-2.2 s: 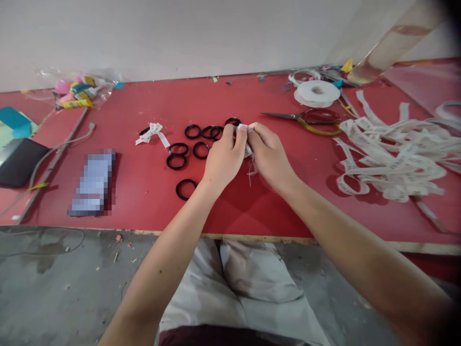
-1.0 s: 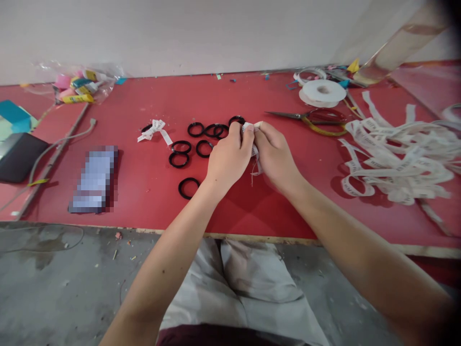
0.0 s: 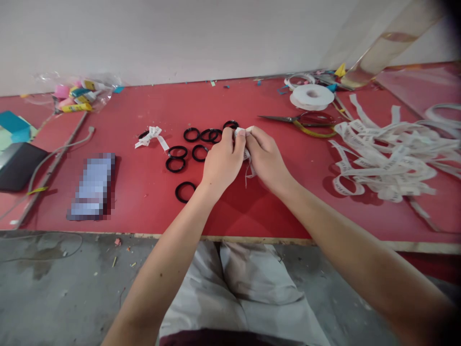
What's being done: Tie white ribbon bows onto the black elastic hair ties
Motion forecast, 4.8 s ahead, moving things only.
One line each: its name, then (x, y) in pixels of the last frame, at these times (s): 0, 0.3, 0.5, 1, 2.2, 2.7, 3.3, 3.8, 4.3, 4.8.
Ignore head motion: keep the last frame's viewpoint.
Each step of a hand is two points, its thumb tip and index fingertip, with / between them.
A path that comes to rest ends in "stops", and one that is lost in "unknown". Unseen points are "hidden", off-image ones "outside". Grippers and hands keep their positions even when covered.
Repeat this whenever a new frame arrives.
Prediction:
white ribbon bow on black hair tie: (246, 143) (245, 144) (246, 145) (247, 137) (248, 139) (248, 133) (248, 139) stops
left hand: (240, 133)/(241, 143) (241, 132)/(241, 143) (242, 132)/(241, 143) (246, 128)/(244, 139) (244, 127)/(242, 133) (245, 130)/(242, 133) (245, 121)/(243, 134) (248, 127)/(243, 133) (242, 123)/(238, 135) (239, 125)/(236, 135)
right hand: (242, 129)/(245, 146) (242, 129)/(246, 147) (241, 129)/(246, 147) (247, 125)/(249, 145) (253, 126)/(244, 138) (254, 128)/(246, 137) (259, 121)/(257, 139) (259, 124)/(254, 135) stops

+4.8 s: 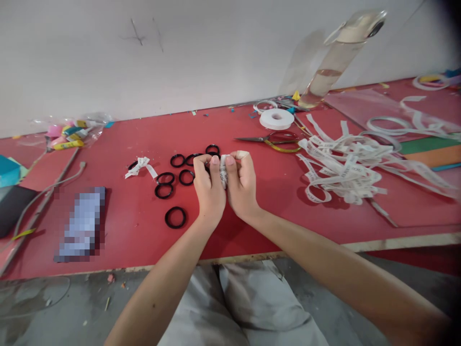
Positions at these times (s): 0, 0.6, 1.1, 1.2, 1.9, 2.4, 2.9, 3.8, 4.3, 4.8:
white ribbon bow on black hair tie: (223, 169) (225, 171) (220, 166) (219, 166) (204, 162) (211, 174) (210, 168) (190, 172) (179, 175) (177, 174)
left hand: (213, 157)/(213, 163) (218, 160)/(215, 163) (212, 152)/(212, 161) (208, 152)/(211, 160) (203, 146)/(200, 155) (195, 145)/(212, 158) (209, 175)/(201, 158) (187, 174)/(184, 160) (175, 182)/(172, 172) (174, 177)/(173, 170)
right hand: (229, 157)/(227, 161) (232, 155)/(230, 166) (229, 153)/(227, 165) (232, 152)/(224, 164) (225, 155)/(226, 156) (220, 158)/(215, 157) (224, 154)/(221, 160) unknown

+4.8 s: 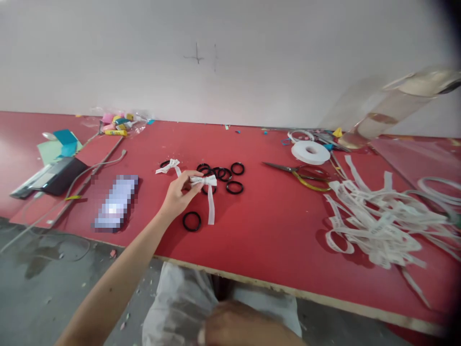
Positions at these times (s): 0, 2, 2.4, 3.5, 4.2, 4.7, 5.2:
white ribbon bow on black hair tie: (204, 182) (175, 165) stops
white printed ribbon strip: hidden hidden (319, 192) (224, 171) (242, 177) (234, 183) (219, 180)
black elastic hair tie: (234, 187) (244, 190) (243, 191) (264, 182) stops
left hand: (201, 184)/(201, 177) (230, 192)/(237, 188) (231, 193)/(237, 186) (218, 169)/(225, 179) (221, 181)/(218, 222) (237, 187)/(236, 190) (218, 186)/(218, 196)
right hand: (203, 344)/(213, 345) (291, 188)/(288, 183) (313, 196)/(309, 196) (230, 178)/(225, 186) (255, 164)/(246, 158) (235, 178)/(223, 173) (249, 164)/(244, 164)

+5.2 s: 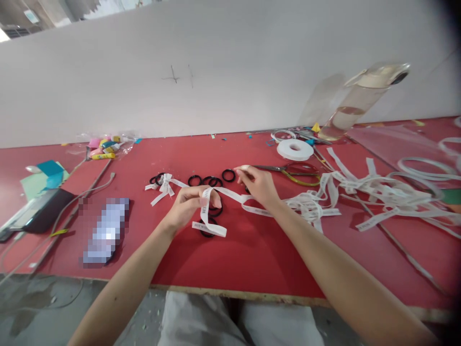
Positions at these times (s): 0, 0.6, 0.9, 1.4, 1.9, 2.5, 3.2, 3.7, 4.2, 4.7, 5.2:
white printed ribbon strip: (210, 192) (178, 175) (191, 177) (179, 172) (188, 181) (212, 197) (226, 193) (232, 193) (226, 193) (224, 198) (226, 214)
white printed ribbon strip: (261, 210) (265, 204) (260, 216) (250, 164) (274, 196) stops
left hand: (208, 200)/(210, 210) (166, 183)/(166, 191) (183, 185)/(181, 194) (162, 180)/(163, 192) (180, 189)/(175, 199) (212, 198)/(206, 209) (225, 220)/(233, 229) (227, 203)/(233, 223) (232, 201)/(229, 206) (218, 193)/(235, 220) (235, 231)/(248, 241)
right hand: (237, 171)/(233, 172) (261, 160)/(258, 160) (241, 177)/(235, 182) (246, 171)/(246, 173) (217, 194)/(218, 194) (220, 191)/(212, 175) (233, 181)/(218, 175) (243, 175)/(234, 167) (223, 190)/(214, 176) (229, 186)/(215, 175) (218, 193)/(206, 187)

